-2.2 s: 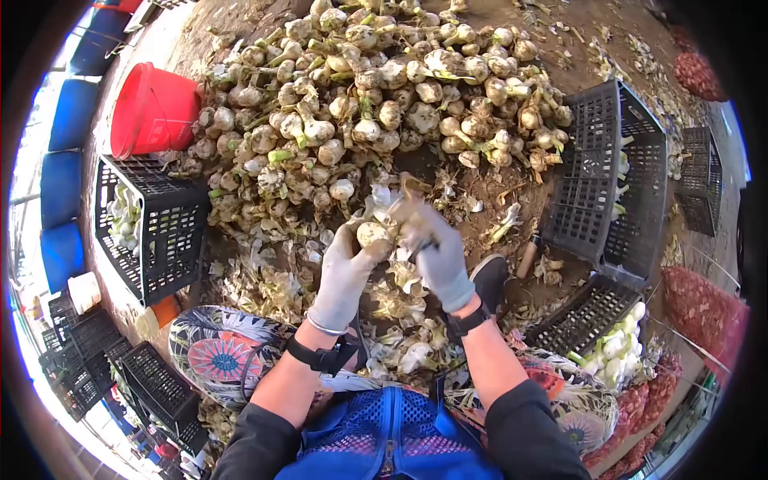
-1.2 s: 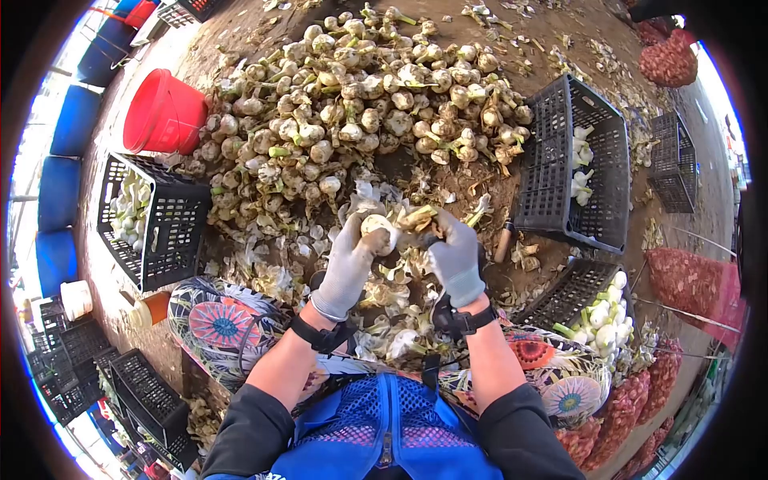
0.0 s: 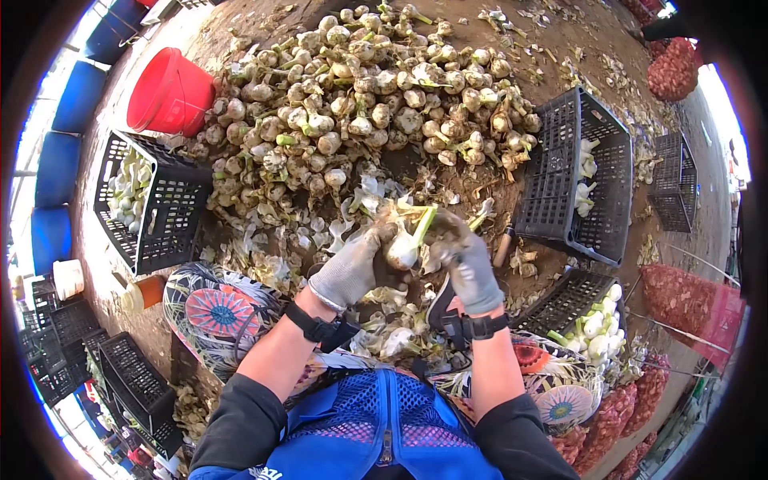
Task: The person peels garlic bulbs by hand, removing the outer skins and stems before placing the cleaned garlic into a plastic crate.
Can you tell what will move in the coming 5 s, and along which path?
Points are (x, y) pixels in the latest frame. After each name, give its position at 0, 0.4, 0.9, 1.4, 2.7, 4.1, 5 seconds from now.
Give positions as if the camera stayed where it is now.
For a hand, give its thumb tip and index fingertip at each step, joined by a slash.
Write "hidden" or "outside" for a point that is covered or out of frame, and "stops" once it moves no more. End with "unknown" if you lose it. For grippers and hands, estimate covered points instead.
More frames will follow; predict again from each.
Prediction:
garlic bulb with green stem: (403, 250) (451, 224) (417, 229) (408, 225) (452, 223) hidden hidden
garlic bulb with green stem: hidden hidden hidden hidden hidden (450, 179) (411, 222)
left hand: (388, 224)/(416, 235) (402, 277)/(406, 272) (426, 250)/(414, 216) (413, 241)/(404, 208) (346, 199)/(350, 195) (402, 224)/(397, 217) (418, 230)/(414, 207)
right hand: (434, 242)/(433, 210) (471, 219)/(474, 214) (447, 219)/(438, 226) (428, 229)/(424, 222) (478, 220)/(467, 219) (450, 186)/(452, 168) (437, 224)/(435, 219)

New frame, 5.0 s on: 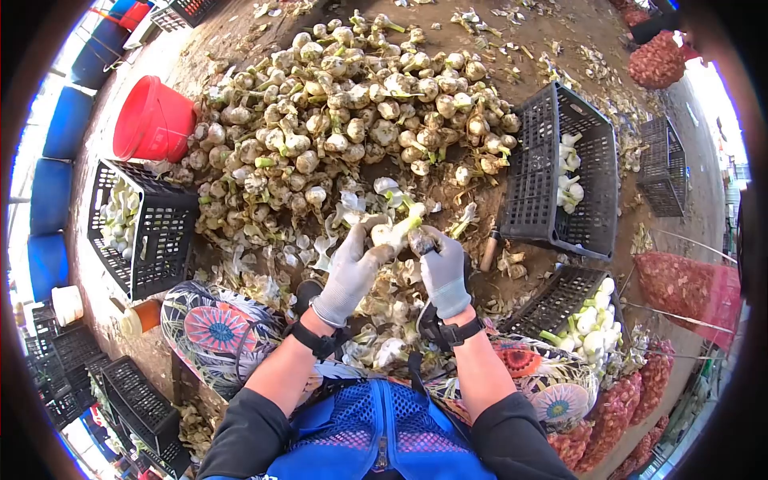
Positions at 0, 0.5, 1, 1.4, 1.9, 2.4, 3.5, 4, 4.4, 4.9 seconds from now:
garlic bulb with green stem: (385, 236) (374, 252) (366, 257) (374, 271) (428, 237) (388, 248) (382, 263) (419, 249) (426, 251) (601, 192)
left hand: (390, 245)/(387, 222) (357, 231)/(381, 230) (350, 229)/(375, 240) (365, 244)/(386, 255) (390, 302)/(388, 295) (393, 264)/(384, 236) (366, 242)/(389, 245) (385, 263)/(379, 237) (404, 308)/(389, 298) (389, 286)/(386, 284)
right hand: (412, 237)/(411, 230) (396, 249)/(393, 234) (390, 253)/(386, 238) (406, 248)/(403, 224) (449, 224)/(447, 228) (408, 241)/(405, 238) (400, 261)/(398, 232) (442, 231)/(426, 229) (439, 231)/(425, 242) (558, 204)/(538, 186)

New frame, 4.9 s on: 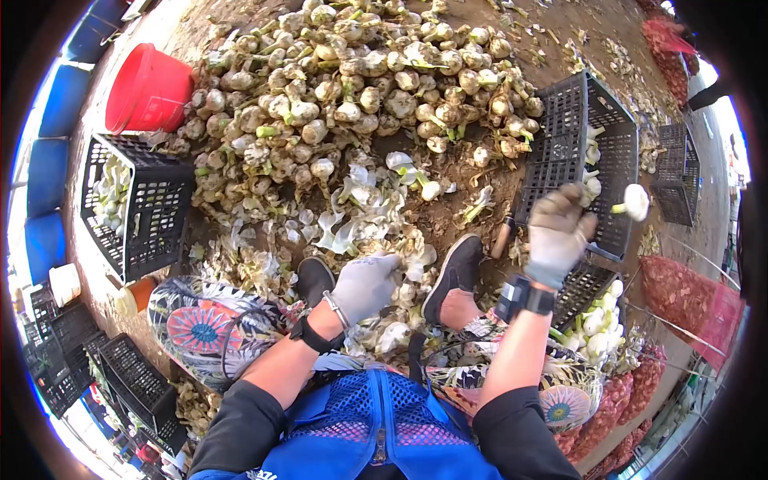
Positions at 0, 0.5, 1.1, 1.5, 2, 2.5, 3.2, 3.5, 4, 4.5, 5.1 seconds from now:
garlic bulb with green stem: (431, 190) (420, 198) (395, 227) (396, 231) (380, 244) (379, 250) (406, 237) (628, 206) hidden hidden hidden
garlic bulb with green stem: (481, 156) (481, 156) (481, 156) (481, 156) (481, 156) (481, 156) (481, 156) (481, 156) (481, 156) (439, 168) (386, 216)
left hand: (401, 275)/(397, 272) (404, 242)/(383, 220) (399, 242)/(392, 212) (401, 242)/(392, 204) (364, 218)/(389, 220) (365, 225)/(387, 231) (407, 249)/(397, 215) (385, 238)/(384, 223) (399, 234)/(398, 252) (386, 201)/(393, 205) (396, 234)/(380, 205)
right hand: (589, 205)/(571, 184) (422, 193)/(427, 184) (414, 217)/(413, 231) (416, 225)/(409, 212) (397, 252)/(394, 222) (398, 256)/(389, 229) (424, 238)/(419, 220) (630, 217)/(619, 214) (551, 142)/(549, 138) (445, 183)/(437, 153) (412, 210)/(406, 206)

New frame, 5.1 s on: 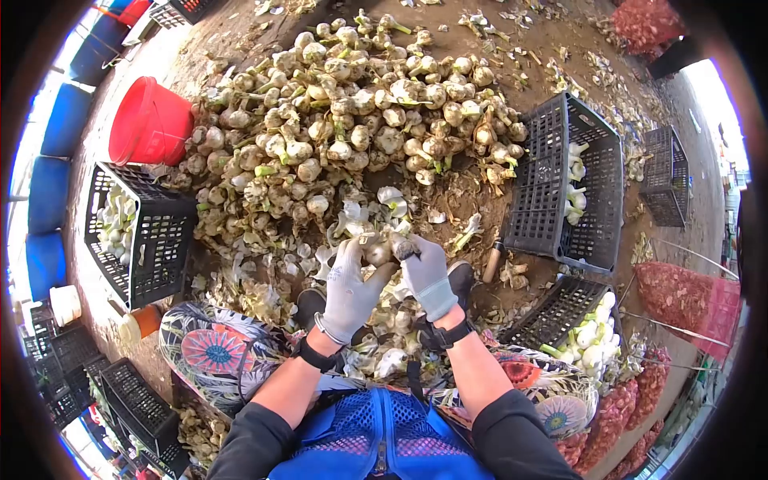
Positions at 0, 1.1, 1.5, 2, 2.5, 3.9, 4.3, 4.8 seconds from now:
garlic bulb with green stem: (377, 250) (379, 298) (382, 281) (401, 276) (421, 265) (392, 278) (411, 267) (392, 277)
left hand: (387, 266)/(371, 241) (370, 274)/(397, 287) (376, 268)/(389, 260) (384, 269)/(389, 267) (406, 315)/(404, 315) (401, 291)/(385, 272) (401, 303)/(403, 304) (382, 280)/(389, 267)
right hand: (401, 244)/(395, 239) (409, 268)/(397, 249) (417, 270)/(416, 236) (432, 256)/(426, 244) (451, 249)/(451, 235) (424, 258)/(418, 250) (443, 251)/(439, 243) (415, 264)/(416, 255)

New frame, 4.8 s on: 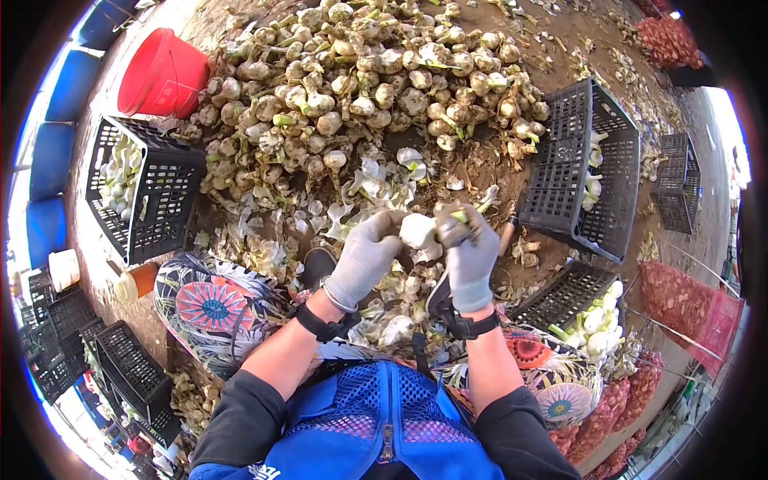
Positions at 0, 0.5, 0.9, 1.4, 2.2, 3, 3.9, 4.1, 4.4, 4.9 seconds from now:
garlic bulb with green stem: (416, 230) (438, 229) (426, 227) (149, 139) hidden hidden hidden hidden hidden hidden
garlic bulb with green stem: (446, 142) (446, 142) (446, 142) (450, 142) (384, 189) (382, 210) (389, 255) (388, 237) (419, 216) (431, 212)
left hand: (405, 234)/(412, 222) (423, 263)/(423, 256) (408, 252)/(400, 224) (158, 150)/(182, 131) (391, 195)/(380, 177) (383, 205)/(384, 183) (384, 221)/(402, 245) (376, 214)/(401, 236) (379, 215)/(386, 201) (393, 238)/(376, 219)
right hand: (441, 220)/(443, 210) (471, 204)/(457, 218) (461, 205)/(446, 216) (445, 161)/(446, 145) (411, 184)/(403, 177) (416, 209)/(409, 195) (406, 237)/(402, 215) (423, 222)/(424, 193) (443, 207)/(431, 200) (453, 205)/(449, 206)

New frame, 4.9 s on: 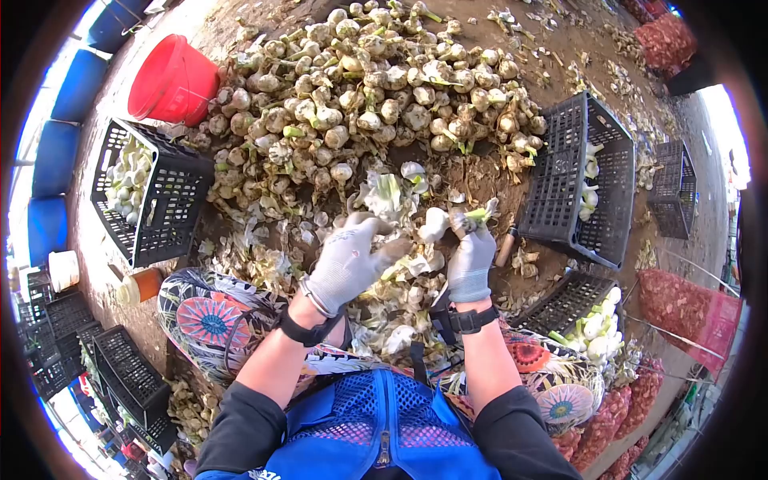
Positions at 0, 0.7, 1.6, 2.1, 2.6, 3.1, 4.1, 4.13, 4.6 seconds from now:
garlic bulb with green stem: (436, 222) (206, 137) hidden hidden hidden hidden hidden hidden hidden
garlic bulb with green stem: (442, 143) (437, 149) (391, 211) (401, 220) (405, 226) (398, 228) (396, 229) (395, 229) (401, 262)
left hand: (401, 245)/(385, 227) (192, 155)/(211, 141) (404, 208)/(403, 184) (428, 243)/(411, 205) (410, 255)/(410, 215) (423, 255)/(409, 215) (390, 215)/(409, 223) (394, 217)/(410, 226) (403, 235)/(426, 259)
right hand: (457, 215)/(453, 216) (430, 155)/(429, 137) (428, 209)/(420, 183) (443, 214)/(435, 208) (453, 222)/(438, 212) (424, 224)/(421, 231) (421, 240)/(418, 227) (417, 241)/(415, 230) (448, 237)/(452, 199)

